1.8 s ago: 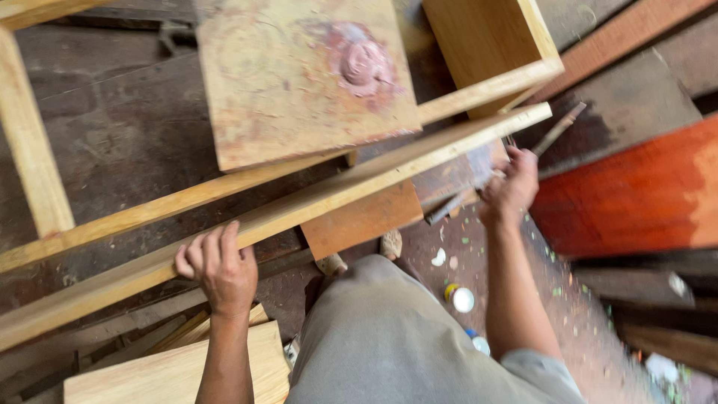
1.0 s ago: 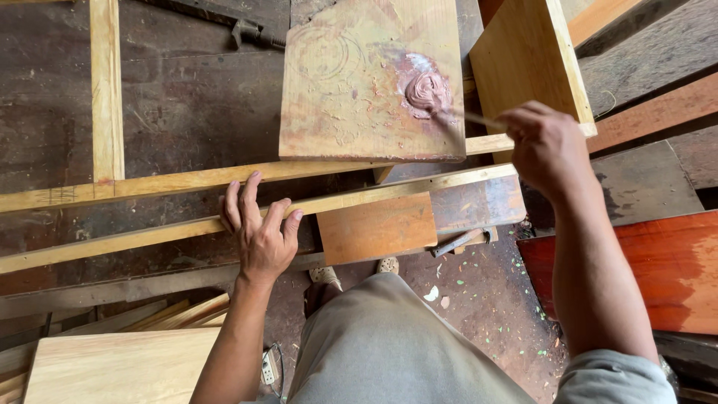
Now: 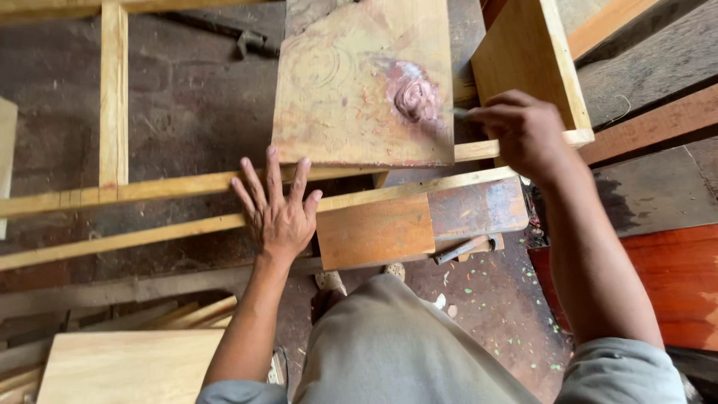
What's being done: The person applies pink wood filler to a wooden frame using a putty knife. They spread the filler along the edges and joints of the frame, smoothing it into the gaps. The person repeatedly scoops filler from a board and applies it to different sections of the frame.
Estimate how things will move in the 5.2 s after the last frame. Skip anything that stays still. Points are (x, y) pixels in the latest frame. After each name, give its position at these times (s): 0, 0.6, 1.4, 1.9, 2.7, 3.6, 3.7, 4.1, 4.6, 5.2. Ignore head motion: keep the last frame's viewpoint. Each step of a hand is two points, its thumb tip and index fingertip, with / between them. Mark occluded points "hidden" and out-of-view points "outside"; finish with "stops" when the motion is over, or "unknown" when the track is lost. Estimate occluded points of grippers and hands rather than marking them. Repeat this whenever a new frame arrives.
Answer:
putty knife with dark handle: (464, 114) (478, 131) (566, 189) (585, 193) (555, 200) (524, 206) (541, 197) (561, 193) (509, 192) (477, 212)
long pale wooden plank: (319, 205) (321, 203) (365, 196) (365, 194) (357, 199) (348, 203) (348, 203) (346, 204) (336, 207) (335, 207)
left hand: (320, 193)/(305, 158) (316, 191)/(300, 156) (307, 194)/(289, 160) (308, 192)/(289, 157) (309, 192)/(292, 155) (309, 191)/(291, 155) (311, 193)/(294, 156) (312, 193)/(295, 156) (312, 199)/(297, 161) (314, 199)/(298, 162)
right hand: (489, 117)/(473, 118) (505, 148)/(494, 135) (563, 208)/(574, 197) (587, 213)/(590, 201) (568, 219)/(566, 206) (540, 222)/(532, 211) (539, 213)/(537, 198) (564, 209)/(560, 195) (505, 222)/(510, 202) (496, 240)/(489, 221)

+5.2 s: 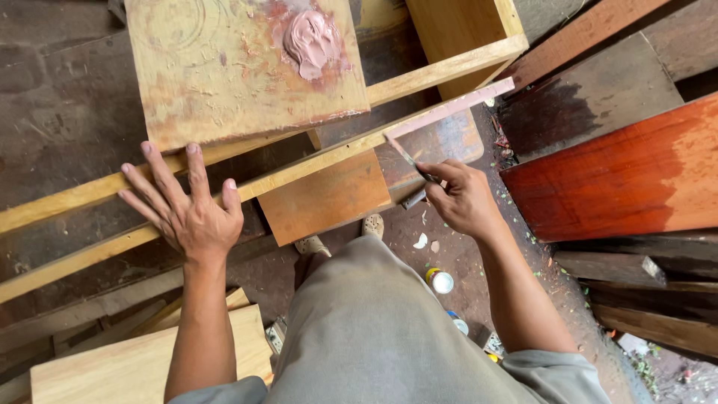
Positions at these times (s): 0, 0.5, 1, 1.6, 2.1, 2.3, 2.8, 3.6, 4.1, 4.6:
putty knife with dark handle: (413, 163) (474, 147) (418, 168) (435, 178) (450, 157) (437, 177) (482, 181) (521, 133) (423, 212) (379, 197)
long pale wooden plank: (256, 189) (258, 195) (262, 198) (273, 205) (274, 200) (272, 209) (278, 207) (287, 192) (238, 221) (213, 223)
left hand: (229, 185)/(196, 148) (232, 186)/(199, 151) (235, 187)/(206, 154) (242, 197)/(212, 160) (237, 200)/(205, 172) (243, 215)/(212, 193) (264, 231)/(236, 218) (259, 206)/(234, 202) (190, 261)/(152, 236) (159, 263)/(106, 218)
right hand: (436, 188)/(427, 170) (483, 173)/(480, 152) (436, 188)/(429, 168) (444, 193)/(435, 174) (467, 168)/(456, 157) (460, 188)/(448, 173) (501, 194)/(493, 179) (533, 153)/(530, 143) (441, 228)/(432, 216) (376, 225)/(383, 203)

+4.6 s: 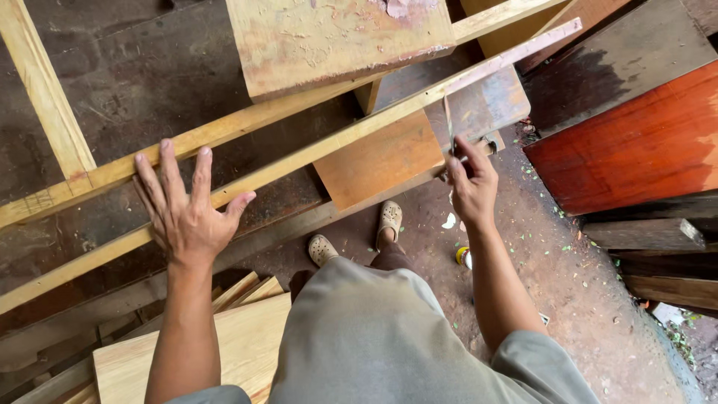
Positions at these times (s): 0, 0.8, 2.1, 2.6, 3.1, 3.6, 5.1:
putty knife with dark handle: (451, 132) (460, 123) (439, 25) (423, 33) (443, 137) (463, 130) (426, 154)
long pale wooden plank: (301, 158) (313, 157) (294, 170) (290, 172) (298, 168) (312, 159) (304, 166)
right hand: (448, 160)/(454, 138) (474, 139)/(468, 126) (451, 40)/(445, 28) (436, 36)/(429, 27) (460, 160)/(452, 147) (475, 151)/(475, 132) (443, 166)/(431, 148)

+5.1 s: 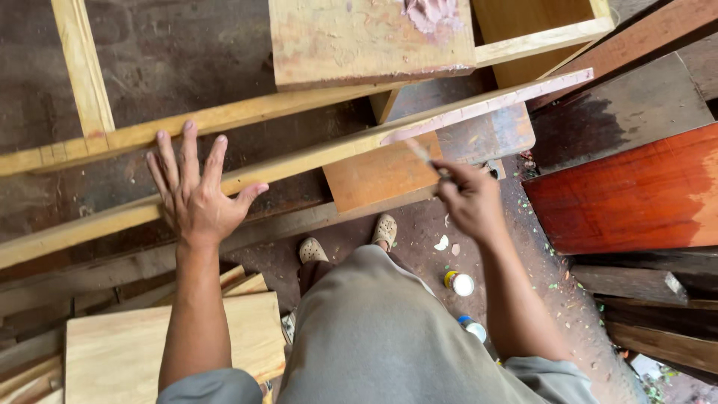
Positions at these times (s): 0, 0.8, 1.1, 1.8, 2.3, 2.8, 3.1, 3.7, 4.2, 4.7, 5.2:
putty knife with dark handle: (431, 163) (436, 152) (376, 180) (351, 185) (328, 192) (305, 187) (323, 178) (268, 198) (357, 166) (352, 163) (429, 131)
long pale wooden plank: (313, 157) (308, 160) (304, 162) (296, 162) (283, 158) (270, 161) (265, 162) (256, 161) (258, 163) (262, 156) (269, 154)
left hand: (270, 182)/(226, 139) (267, 184)/(225, 143) (266, 186)/(225, 142) (265, 187)/(227, 146) (228, 166)/(223, 141) (215, 159)/(207, 134) (207, 157)/(205, 132) (188, 157)/(199, 133) (190, 157)/(193, 134) stops
right hand: (446, 177)/(436, 159) (438, 176)/(432, 155) (397, 196)/(388, 177) (372, 210)/(361, 188) (348, 227)/(341, 199) (326, 214)/(315, 190) (339, 207)/(329, 180) (292, 231)/(283, 205) (365, 192)/(368, 168) (370, 186)/(366, 166) (431, 158)/(431, 135)

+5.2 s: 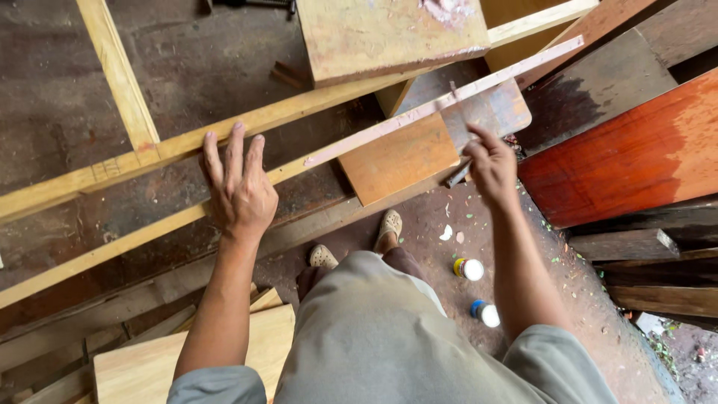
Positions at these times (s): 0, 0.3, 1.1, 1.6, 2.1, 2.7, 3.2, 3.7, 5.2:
putty knife with dark handle: (466, 118) (457, 127) (487, 134) (484, 129) (488, 119) (497, 112) (511, 120) (503, 127) (484, 117)
long pale wooden plank: (328, 154) (334, 144) (353, 141) (352, 138) (354, 138) (354, 135) (351, 140) (353, 145) (350, 140)
left hand: (256, 162)/(258, 138) (254, 159)/(256, 135) (249, 171)/(262, 149) (250, 170)/(261, 150) (251, 167)/(267, 151) (248, 174)/(263, 155) (246, 172)/(260, 151) (255, 175)/(268, 153) (251, 168)/(263, 148)
right hand: (471, 142)/(467, 121) (458, 159)/(462, 137) (490, 145)/(486, 129) (490, 156)/(490, 136) (488, 132)/(478, 134) (486, 141)/(506, 116) (515, 143)/(516, 120) (506, 146)/(502, 134) (499, 144)/(495, 125)

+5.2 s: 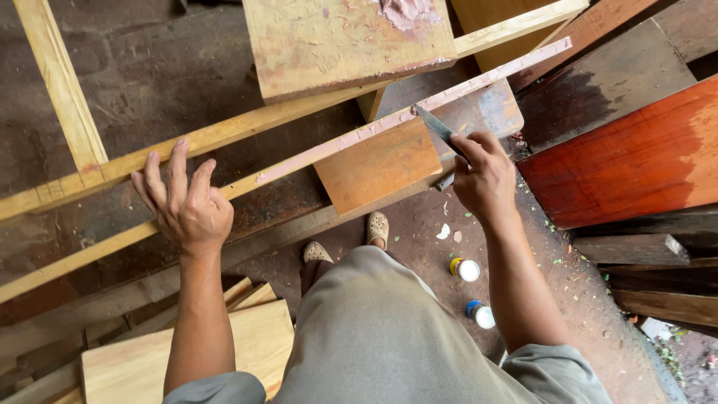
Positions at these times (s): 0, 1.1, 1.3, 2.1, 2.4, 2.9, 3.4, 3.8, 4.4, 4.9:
putty knife with dark handle: (443, 132) (489, 128) (490, 124) (486, 115) (495, 120) (498, 77) (421, 35) (416, 47) (418, 198) (402, 237)
long pale wooden plank: (306, 158) (316, 161) (317, 159) (320, 155) (319, 163) (310, 169) (302, 180) (302, 185) (285, 199) (304, 168)
left hand: (200, 193)/(213, 172) (203, 206)/(214, 183) (204, 200)/(216, 177) (204, 201)/(216, 178) (206, 202)/(217, 179) (202, 204)/(215, 180) (204, 216)/(212, 195) (207, 211)/(211, 193) (185, 262)/(152, 230) (149, 256)/(140, 251)
right hand: (460, 161)/(455, 141) (491, 147)/(487, 141) (497, 138)/(495, 129) (510, 127)/(498, 117) (518, 131)/(509, 122) (519, 104)/(509, 92) (447, 38)/(442, 36) (431, 48)/(427, 46) (428, 221)/(424, 212) (412, 258)/(410, 250)

